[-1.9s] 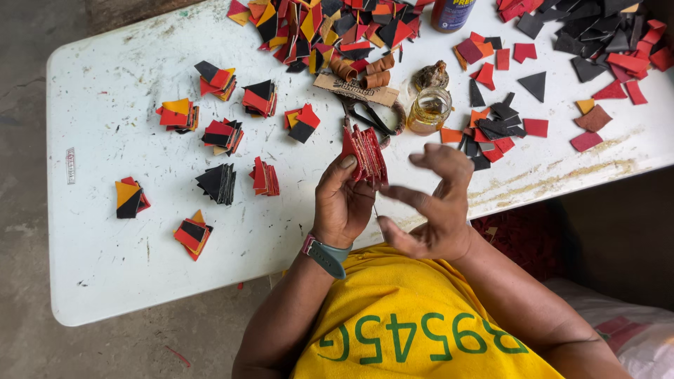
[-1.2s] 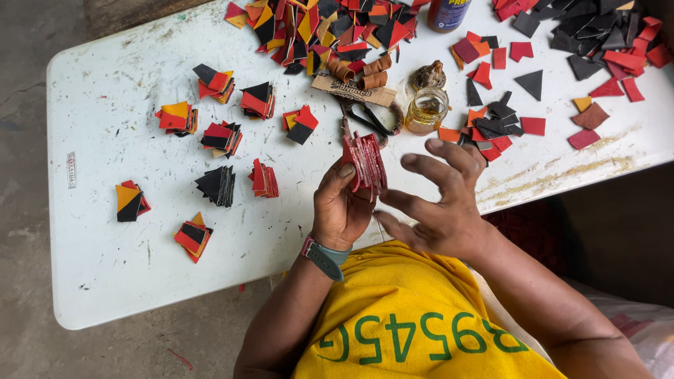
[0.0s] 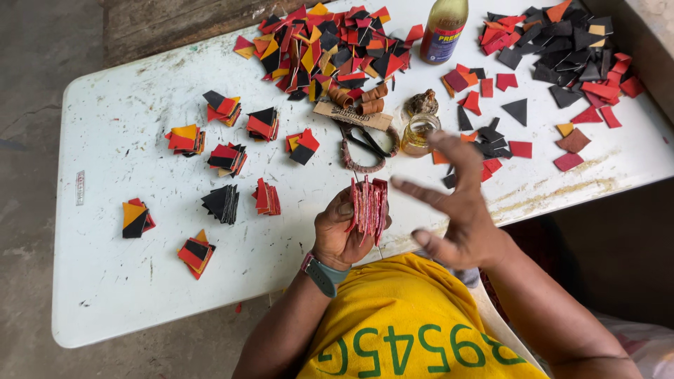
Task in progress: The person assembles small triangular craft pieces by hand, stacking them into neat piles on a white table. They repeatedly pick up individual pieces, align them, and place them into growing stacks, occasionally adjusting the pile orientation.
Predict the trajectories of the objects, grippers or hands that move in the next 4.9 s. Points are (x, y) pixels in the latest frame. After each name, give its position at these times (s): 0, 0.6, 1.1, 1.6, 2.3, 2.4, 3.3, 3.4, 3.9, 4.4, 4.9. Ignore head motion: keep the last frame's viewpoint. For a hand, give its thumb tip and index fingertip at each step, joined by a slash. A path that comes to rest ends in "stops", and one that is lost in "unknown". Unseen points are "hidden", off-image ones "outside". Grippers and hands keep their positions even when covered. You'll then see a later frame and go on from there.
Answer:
stack of red leather pieces: (370, 208) (379, 211) (380, 207) (374, 198) (376, 206) (372, 202) (361, 188) (363, 190) (362, 186) (362, 184) (365, 196)
left hand: (346, 206)/(365, 191) (362, 210)/(380, 189) (363, 207)/(379, 186) (358, 196)/(375, 179) (356, 205)/(377, 186) (355, 201)/(372, 183) (348, 192)/(364, 172) (349, 195)/(365, 173) (348, 191)/(361, 175) (343, 188)/(354, 175) (345, 198)/(360, 181)
right hand: (415, 237)/(397, 184) (405, 232)/(388, 177) (399, 224)/(383, 174) (396, 273)/(373, 233) (411, 233)/(397, 181) (406, 269)/(386, 227) (368, 230)/(372, 202) (368, 221)/(370, 195) (366, 219)/(373, 211) (364, 266)/(368, 242) (388, 283)/(384, 241)

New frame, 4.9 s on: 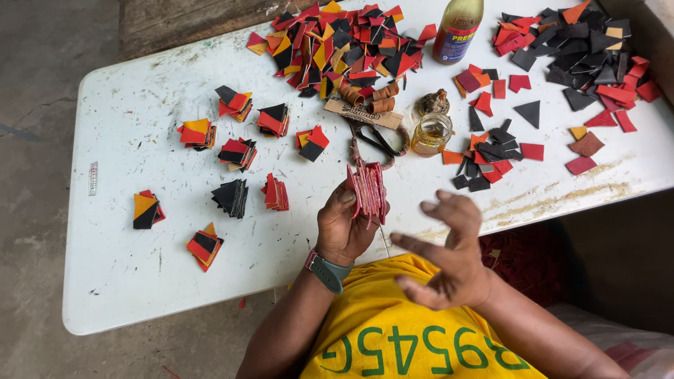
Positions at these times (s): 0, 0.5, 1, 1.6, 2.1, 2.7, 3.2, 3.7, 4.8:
stack of red leather pieces: (369, 192) (379, 209) (230, 180) (294, 225) (333, 179) (326, 176) (321, 178) (317, 190) (317, 190)
left hand: (349, 194)/(364, 177) (357, 213)/(376, 188) (210, 195)/(215, 164) (284, 231)/(276, 212) (333, 185)/(309, 168) (328, 180)/(301, 162) (321, 188)/(288, 154) (318, 235)/(305, 218) (347, 247)/(337, 234)
right hand: (392, 279)/(389, 237) (434, 185)/(438, 132) (433, 216)/(445, 172) (421, 216)/(431, 174) (402, 207)/(402, 152) (349, 186)/(323, 127) (337, 189)/(305, 132) (335, 193)/(301, 137) (502, 195)/(539, 158)

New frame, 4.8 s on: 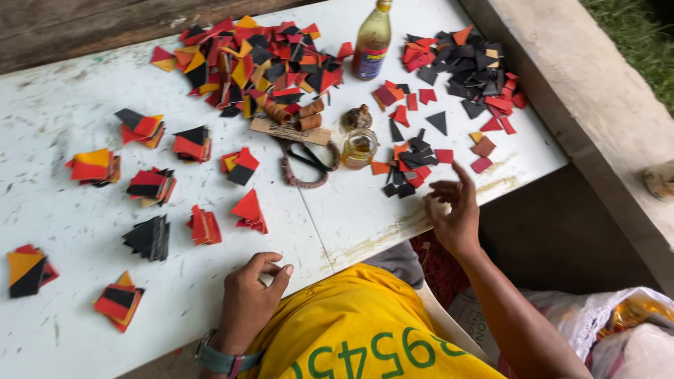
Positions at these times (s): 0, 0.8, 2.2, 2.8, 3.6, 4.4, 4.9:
stack of black leather pieces: hidden (400, 187) (362, 189) (348, 213) (350, 224) (353, 215) (354, 220)
black triangular leather piece: (438, 121) (438, 121) (427, 106) (371, 202) (374, 193) hidden hidden
left hand: (291, 267)/(279, 255) (409, 194)/(401, 180) (357, 194)/(357, 181) (341, 220)/(337, 214) (345, 228)/(340, 226) (348, 226)/(347, 220) (349, 226)/(347, 217)
right hand: (430, 199)/(457, 165) (460, 128)/(487, 82) (430, 112)/(454, 64) (383, 207)/(389, 158) (377, 205)/(371, 159) (376, 211)/(364, 169) (433, 152)/(441, 112)

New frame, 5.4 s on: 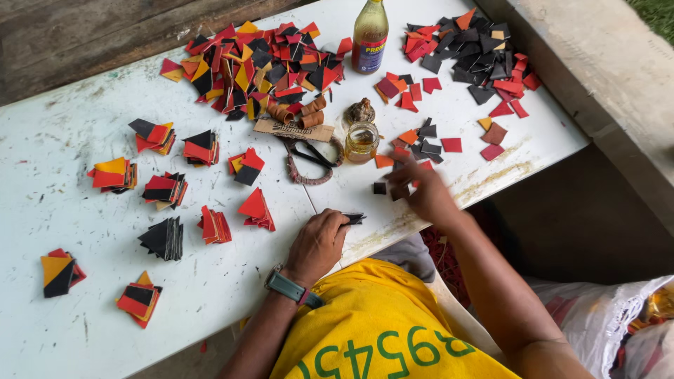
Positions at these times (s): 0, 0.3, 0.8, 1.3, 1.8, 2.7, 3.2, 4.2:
right hand: (398, 184)/(389, 161) (433, 154)/(440, 115) (449, 133)/(456, 99) (417, 171)/(431, 124) (373, 210)/(356, 171) (416, 146)/(412, 107) (428, 147)/(447, 97) (426, 164)/(433, 115)

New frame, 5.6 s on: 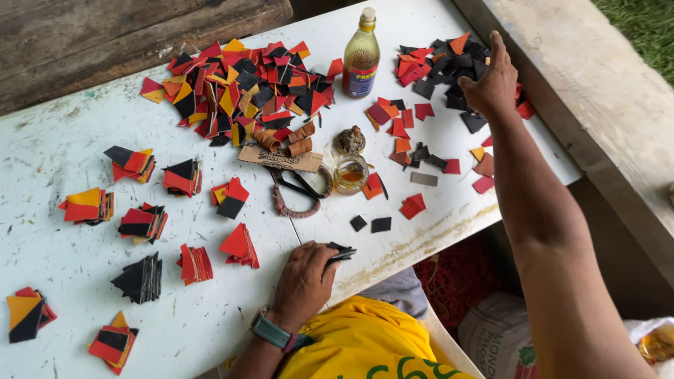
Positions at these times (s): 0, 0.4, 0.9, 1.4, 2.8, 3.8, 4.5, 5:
crusty brown jar stopper: (350, 141) (350, 141) (350, 141) (350, 141) (357, 173) stops
handful of mostly black leather scraps: (470, 88) (431, 110) (418, 154) stops
left hand: (337, 266)/(334, 254) (339, 260)/(336, 253) (343, 263)/(339, 249) (344, 265)/(340, 250) (343, 264)/(339, 249) (347, 268)/(343, 253) stops
right hand: (461, 81)/(497, 31) (434, 125)/(440, 78) (382, 252)/(384, 204) (415, 150)/(413, 109) (376, 162)/(366, 111) (402, 218)/(393, 166) (432, 162)/(435, 129) (376, 238)/(361, 206)

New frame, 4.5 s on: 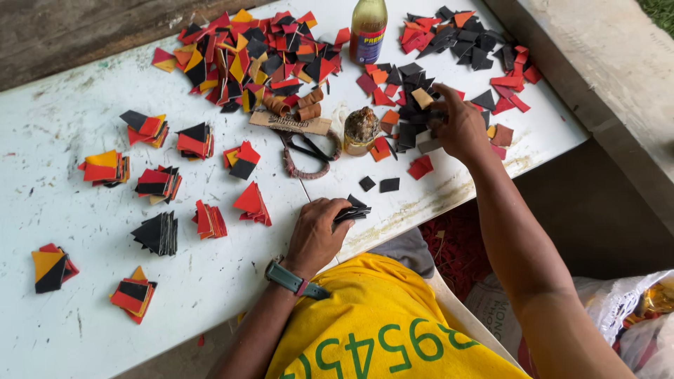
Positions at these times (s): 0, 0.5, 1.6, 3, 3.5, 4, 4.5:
right hand: (433, 123)/(436, 88) (376, 196)/(362, 165) (358, 208)/(337, 161) (360, 202)/(341, 168) (368, 211)/(360, 175) (411, 122)/(412, 86) (424, 143)/(432, 97)

